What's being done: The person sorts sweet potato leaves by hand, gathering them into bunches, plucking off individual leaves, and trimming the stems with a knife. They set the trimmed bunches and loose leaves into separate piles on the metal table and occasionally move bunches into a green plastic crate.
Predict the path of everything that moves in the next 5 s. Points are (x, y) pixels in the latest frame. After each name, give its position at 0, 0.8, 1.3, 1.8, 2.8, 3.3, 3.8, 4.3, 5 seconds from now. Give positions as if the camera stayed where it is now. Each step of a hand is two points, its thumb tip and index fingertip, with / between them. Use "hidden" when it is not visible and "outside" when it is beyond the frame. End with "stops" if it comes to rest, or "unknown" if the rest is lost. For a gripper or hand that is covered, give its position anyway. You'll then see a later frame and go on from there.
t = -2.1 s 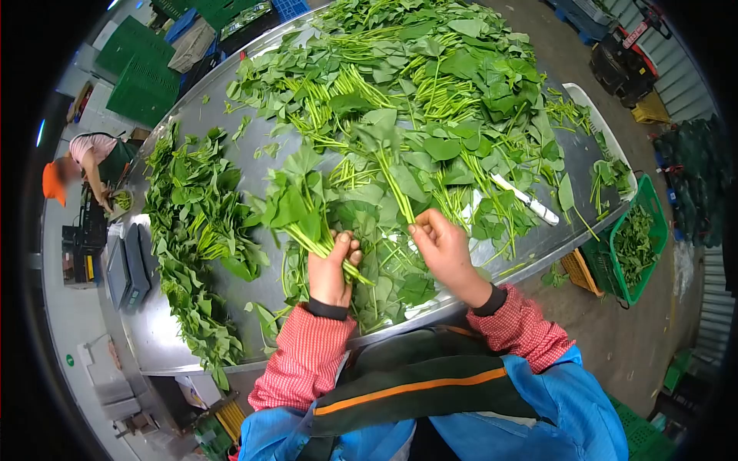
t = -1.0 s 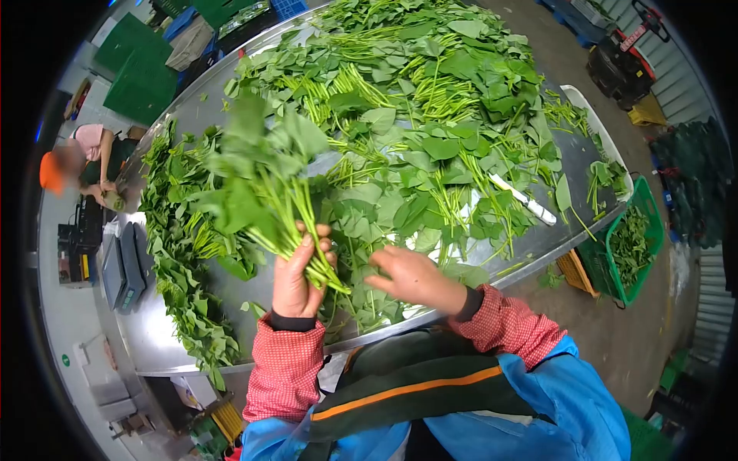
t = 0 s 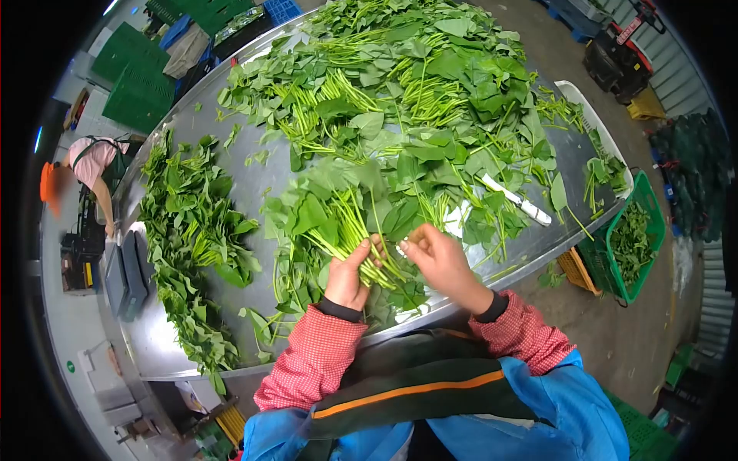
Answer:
neat bunch of sweet potato leaves: (337, 221) (322, 219) (339, 209) (326, 221) (337, 215) (294, 222) (315, 225) (344, 211) (322, 231)
left hand: (368, 242)/(374, 237) (344, 244)/(350, 238) (384, 227)/(385, 220) (355, 230)/(362, 230) (366, 238)/(372, 231) (312, 237)/(321, 237) (334, 246)/(341, 240) (392, 237)/(387, 226) (362, 250)/(367, 247)
right hand: (400, 249)/(411, 249) (476, 192)/(480, 191) (414, 238)/(422, 242) (441, 247)/(453, 252) (389, 226)/(385, 246) (423, 263)/(434, 255) (479, 199)/(474, 201) (408, 250)/(405, 234) (433, 230)/(447, 222)

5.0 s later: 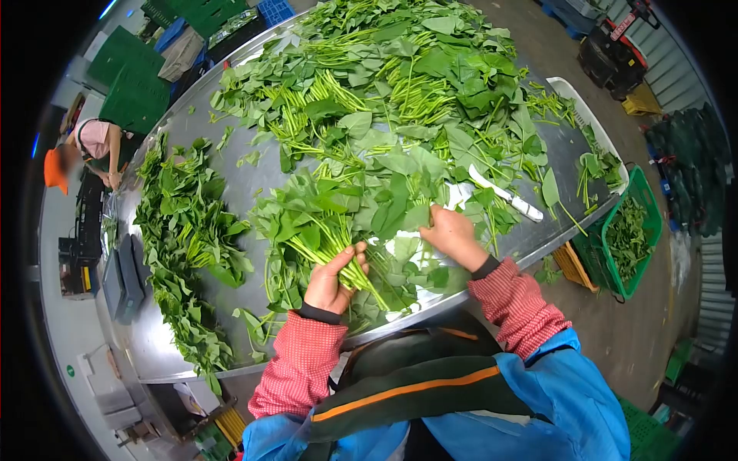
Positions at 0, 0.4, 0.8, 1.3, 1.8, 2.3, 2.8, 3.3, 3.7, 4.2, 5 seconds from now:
neat bunch of sweet potato leaves: (309, 230) (306, 231) (305, 225) (320, 219) (298, 229) (304, 240) (303, 250) (304, 244) (324, 254) (324, 256) (338, 284)
left hand: (348, 249)/(354, 245) (336, 248)/(344, 244) (342, 241)/(349, 237) (363, 228)/(360, 228) (324, 233)/(327, 236) (345, 265)/(346, 255) (341, 275)/(342, 262) (346, 278)/(347, 265) (364, 290)/(369, 279) (362, 289)/(364, 278) (383, 334)/(387, 318)
right hand: (422, 228)/(435, 220) (467, 209)/(462, 213) (472, 205)/(473, 190) (411, 256)/(412, 254) (374, 255)/(383, 251) (362, 288)/(367, 273) (344, 265)/(357, 266) (390, 266)/(397, 248) (361, 224)/(364, 208) (388, 257)/(377, 244) (375, 314)/(393, 311)

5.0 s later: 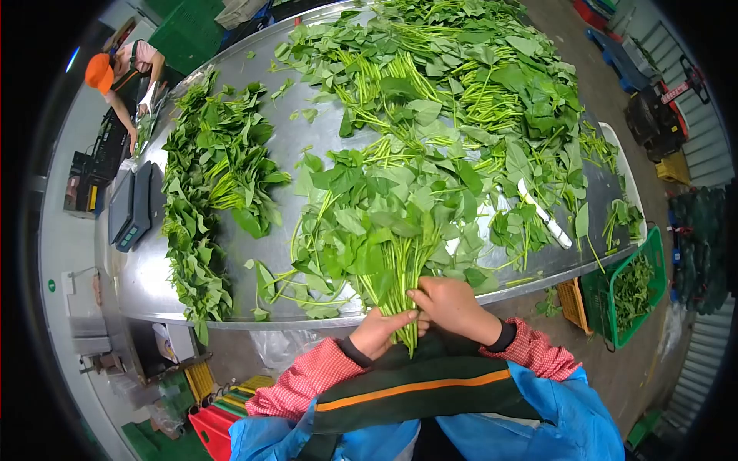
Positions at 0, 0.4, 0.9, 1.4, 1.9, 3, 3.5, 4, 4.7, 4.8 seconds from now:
white-handled knife: (544, 216) (544, 216) (544, 216) (544, 216) hidden (544, 215) (608, 208) (645, 239) (618, 223) (612, 220)
neat bunch of sweet potato leaves: (390, 254) (409, 260) (309, 258) (278, 240) (251, 247) (236, 187) hidden hidden hidden hidden
pile of loose leaves: (334, 248) (334, 248) (334, 248) (334, 248) (334, 248) (400, 229) (536, 213) (622, 169) (619, 183) (619, 183)
left hand: (414, 315)/(419, 301) (380, 281)/(388, 258) (347, 266)/(343, 248) (311, 288)/(319, 281) (245, 303)/(249, 314) (344, 258)/(342, 216) (507, 228)/(535, 194) (638, 189)/(645, 156) (520, 252)/(518, 241) (507, 251)/(505, 241)
right hand: (412, 294)/(427, 295) (422, 260)/(408, 243) (345, 251)/(331, 228) (317, 336)/(268, 308) (269, 250)/(255, 246) (512, 218)/(520, 209) (611, 223)/(613, 223) (643, 250)/(643, 249) (579, 196)/(586, 183) (561, 164)/(566, 145)

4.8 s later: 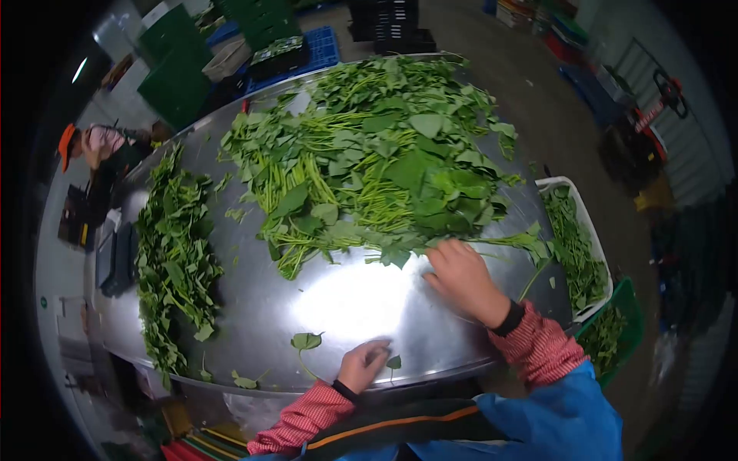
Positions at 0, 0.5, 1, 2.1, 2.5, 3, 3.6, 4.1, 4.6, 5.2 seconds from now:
white-handled knife: (521, 327) (496, 325) stops
loose bunch of leafy stems: hidden (392, 184) (392, 184) (479, 297) (452, 311) (466, 326) (456, 323) (457, 315) (455, 324) (470, 323)
small handful of leafy stems: hidden hidden hidden hidden hidden (394, 300) (433, 296) (414, 284) (452, 308) (611, 350)
left hand: (385, 356)/(386, 345) (350, 346)/(349, 335) (350, 337)/(348, 327) (407, 301)/(397, 253) (439, 300)/(429, 265) (387, 277)/(394, 271) (434, 279)/(439, 271) (415, 280)/(412, 268) (437, 324)/(433, 301) (408, 297)/(409, 294)
right hand: (431, 278)/(435, 258) (402, 223)/(392, 206) (378, 212)/(354, 189) (513, 245)/(501, 226) (466, 251)/(461, 242) (511, 261)/(495, 259) (497, 257)/(476, 258) (480, 280)/(488, 287) (489, 293)/(477, 295) (639, 338)/(655, 337)

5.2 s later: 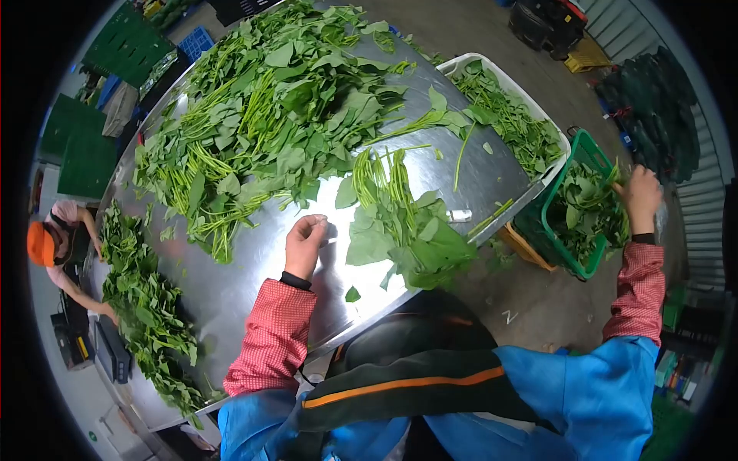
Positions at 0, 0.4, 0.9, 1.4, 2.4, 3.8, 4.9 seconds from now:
loose bunch of leafy stems: (404, 221) (408, 222) (381, 222) (390, 226) (401, 223) (327, 276) (271, 210)
left hand: (324, 222)/(325, 219) (369, 183)/(346, 176) (354, 196)/(358, 186) (352, 198)/(357, 187) (376, 192)/(373, 182) (339, 230)/(347, 230) (297, 299)/(296, 313)
right hand: (615, 177)/(635, 172) (401, 170)/(425, 176) (386, 149)/(390, 155) (412, 137)/(406, 145) (427, 161)/(436, 153) (372, 229)/(367, 220) (334, 244)/(344, 241)

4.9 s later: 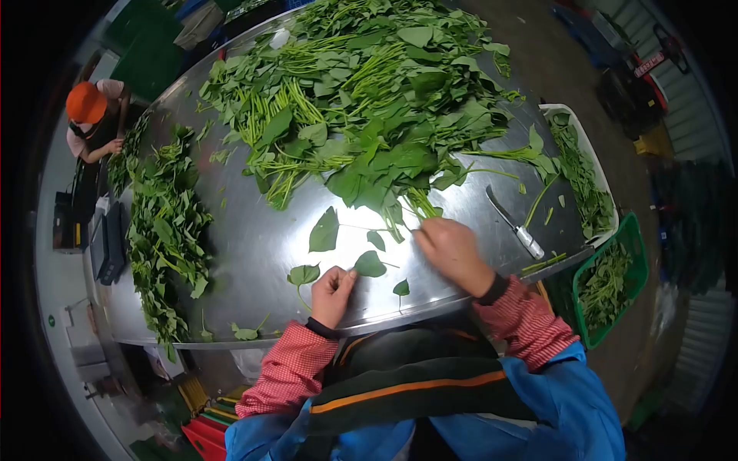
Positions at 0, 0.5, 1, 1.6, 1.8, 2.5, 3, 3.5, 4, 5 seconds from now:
loose bunch of leafy stems: (392, 179) (384, 196) (316, 216) (309, 226) (345, 214) (320, 245) (320, 245) (312, 225) (322, 239) (301, 217)
leafy sweet potato sprigs: hidden hidden hidden hidden hidden (334, 227) (272, 251) (286, 242) (329, 225) (301, 226)
left hand: (354, 273)/(347, 287) (354, 265)/(354, 274) (340, 246)/(342, 244) (319, 246)/(327, 239) (329, 255)/(335, 253) (361, 257)/(363, 256) (298, 247)/(304, 248) (320, 260)/(325, 258) (361, 254)/(362, 252) (330, 255)/(333, 250)
right hand: (419, 235)/(429, 236) (408, 234)/(406, 235) (389, 251)/(394, 255) (382, 247)/(382, 254) (406, 249)/(404, 253) (370, 273)/(381, 270) (449, 224)/(443, 222) (387, 259)/(391, 262) (383, 279)/(394, 281) (362, 259)/(371, 261)

